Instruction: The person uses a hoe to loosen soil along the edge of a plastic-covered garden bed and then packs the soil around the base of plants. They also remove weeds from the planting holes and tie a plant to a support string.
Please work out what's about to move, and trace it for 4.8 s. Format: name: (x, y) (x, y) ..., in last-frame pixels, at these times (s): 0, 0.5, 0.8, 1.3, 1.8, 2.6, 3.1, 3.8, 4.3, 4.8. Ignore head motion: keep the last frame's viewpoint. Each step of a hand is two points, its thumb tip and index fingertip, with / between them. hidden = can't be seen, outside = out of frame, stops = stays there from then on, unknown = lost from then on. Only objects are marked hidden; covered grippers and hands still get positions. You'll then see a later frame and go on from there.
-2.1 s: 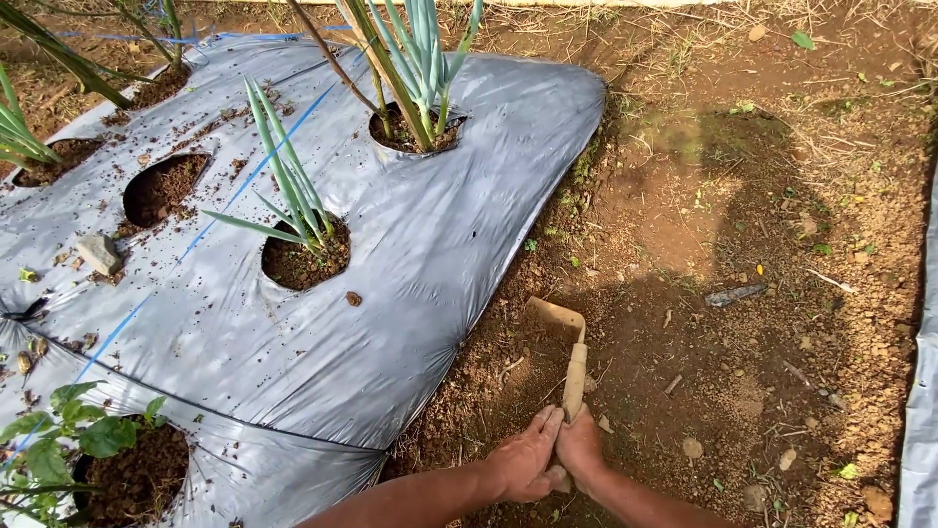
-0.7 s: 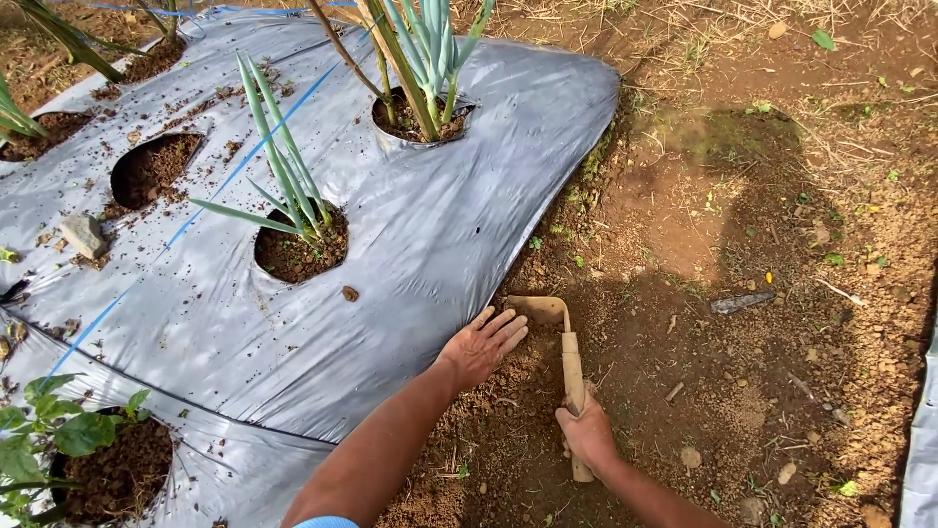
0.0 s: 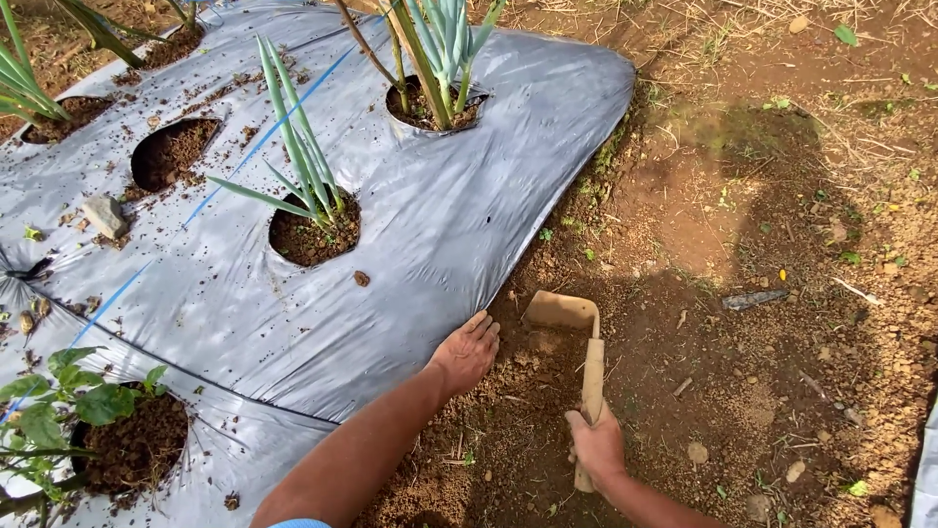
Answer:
small hand hoe with wooden handle: (595, 359) (565, 362) (564, 384) (557, 372) (565, 392) (570, 385) (561, 418) (578, 343) (558, 384) (554, 409)
left hand: (485, 364)/(502, 341) (474, 400)/(501, 383) (488, 402)/(507, 365) (483, 376)/(504, 340) (487, 386)/(511, 363) (497, 356)/(530, 341) (482, 386)/(510, 376) (500, 338)/(518, 308) (484, 361)/(505, 340) (475, 397)/(486, 381)
right hand: (566, 414)/(571, 409) (559, 422)/(562, 413) (557, 444)/(563, 428) (556, 436)/(559, 421) (565, 457)/(588, 423) (555, 446)/(565, 435) (550, 486)/(565, 464) (570, 403)/(586, 378) (556, 452)/(560, 431) (574, 480)/(587, 433)

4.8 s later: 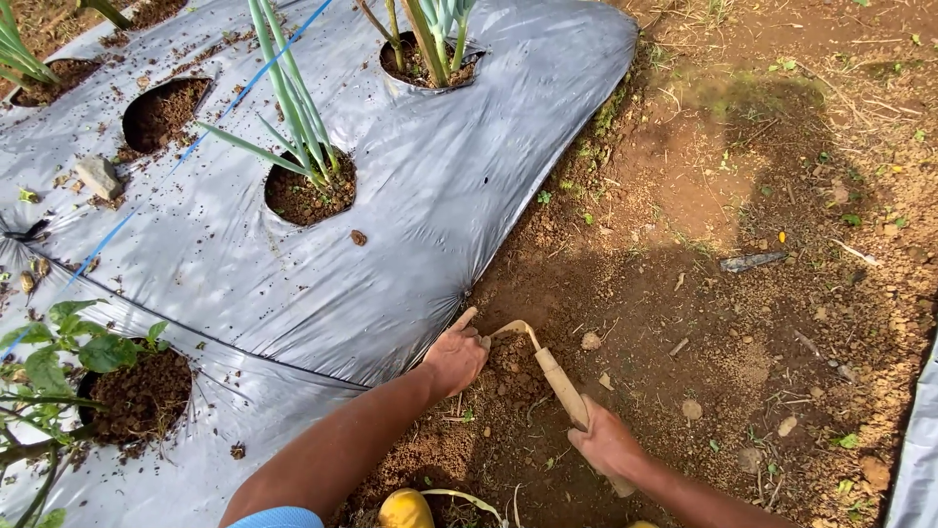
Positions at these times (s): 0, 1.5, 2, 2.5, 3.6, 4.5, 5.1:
small hand hoe with wooden handle: (553, 368) (571, 356) (551, 373) (574, 346) (563, 392) (583, 324) (564, 367)
left hand: (475, 357)/(486, 343) (483, 353)/(507, 330) (475, 358)/(511, 321) (496, 322)/(526, 295) (495, 364)/(522, 336) (517, 290)/(541, 274) (492, 329)/(511, 323)
right hand: (571, 435)/(584, 391) (568, 416)/(574, 399) (539, 439)/(558, 416) (565, 406)/(583, 377) (542, 454)/(557, 440) (570, 376)/(582, 364) (555, 427)/(572, 404)

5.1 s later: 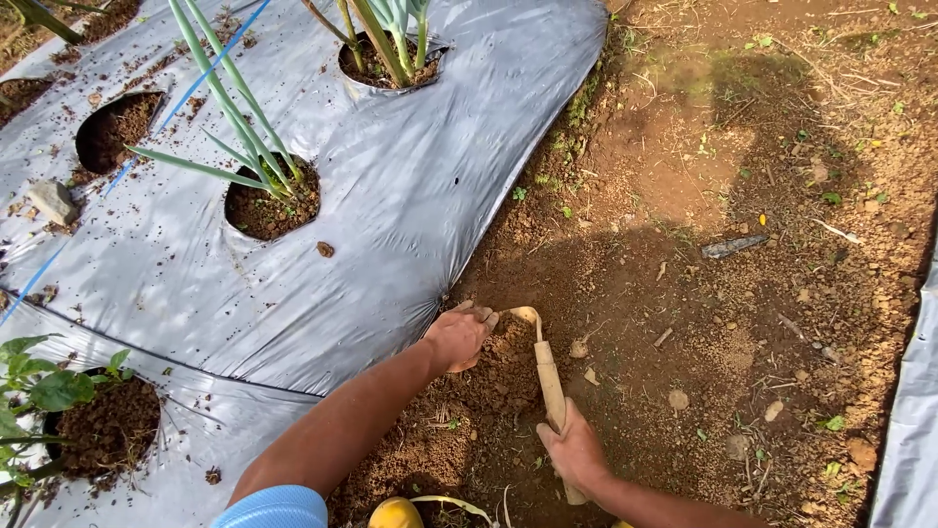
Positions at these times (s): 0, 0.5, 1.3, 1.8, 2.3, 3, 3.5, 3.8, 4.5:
small hand hoe with wooden handle: (547, 365) (548, 328) (539, 380) (535, 365) (537, 389) (600, 322) stops
left hand: (473, 331)/(493, 323) (473, 301)/(497, 288) (462, 354)/(461, 366) (454, 347)/(472, 332) (452, 374)/(454, 369) (477, 358)/(491, 333) (475, 449)/(470, 372) (500, 441)/(482, 365) (497, 392)/(484, 354)
right hand: (540, 427)/(557, 402) (539, 386)/(548, 370) (548, 444)/(569, 405) (533, 430)/(539, 409) (554, 450)/(562, 421) (575, 374)/(585, 373) (543, 372)/(550, 341) (524, 354)/(531, 322) (513, 351)/(508, 342)

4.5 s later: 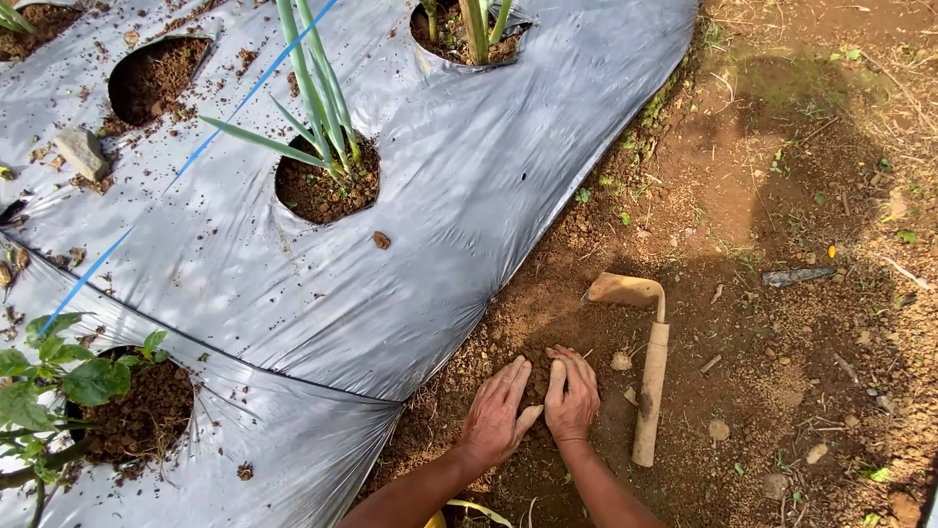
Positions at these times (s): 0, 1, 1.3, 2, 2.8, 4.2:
handful of brown soil: (538, 386) (534, 377) (531, 362) (358, 186) (331, 186) (335, 192)
left hand: (538, 408)/(526, 364) (535, 380)/(529, 351) (461, 343)/(460, 322) (312, 230)/(295, 195) (318, 217)/(291, 188) (321, 218)/(305, 186)
right hand: (557, 366)/(550, 354) (559, 360)/(541, 350) (557, 334)/(539, 323) (386, 154)/(377, 157) (350, 115)/(338, 111) (363, 171)/(350, 150)

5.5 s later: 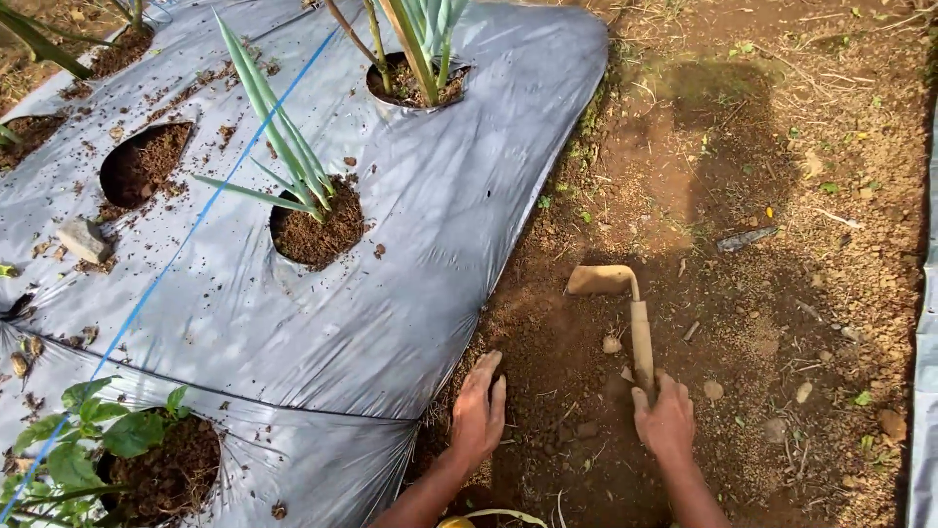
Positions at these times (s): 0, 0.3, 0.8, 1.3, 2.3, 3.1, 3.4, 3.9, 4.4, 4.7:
small hand hoe with wooden handle: (639, 321) (628, 333) (585, 363) (564, 398) (591, 406) (592, 408) (578, 416) (601, 376) (575, 441) (589, 425)
left hand: (504, 382)/(504, 357) (512, 418)/(504, 384) (490, 399)/(492, 371) (509, 375)/(501, 341) (538, 434)/(514, 381) stops
right hand: (637, 389)/(657, 374) (610, 375)/(626, 375) (562, 402)/(564, 406) (540, 443)/(551, 442) (567, 443)/(568, 457) (560, 445)/(564, 457) (549, 454)/(555, 464) (571, 407)/(576, 424) (548, 479)/(562, 489) (564, 469)/(580, 479)

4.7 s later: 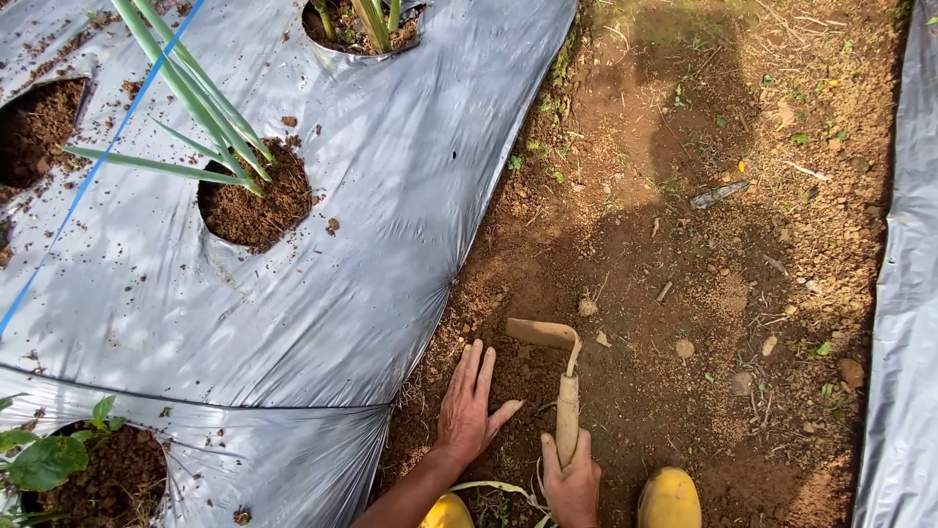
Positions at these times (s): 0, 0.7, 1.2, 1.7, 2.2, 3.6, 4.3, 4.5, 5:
small hand hoe with wooden handle: (569, 393) (628, 373) (628, 373) (628, 373) (628, 373) hidden hidden hidden hidden
handful of brown soil: (522, 378) (522, 378) (505, 374) (508, 382) (500, 392) (208, 247) (22, 113) (15, 127) outside
left hand: (519, 400)/(489, 349) (517, 402)/(488, 356) (507, 391)/(494, 354) (499, 382)/(505, 361) (500, 390)/(503, 363) (14, 164)/outside outside/(5, 167) (11, 170)/(27, 173) (2, 185)/(7, 171)
right hand: (545, 438)/(561, 446) (549, 376)/(554, 351) (518, 359)/(506, 342) (527, 371)/(512, 356) (518, 372)/(498, 361) (206, 196)/(176, 189) outside/(35, 54) outside outside/(20, 138)

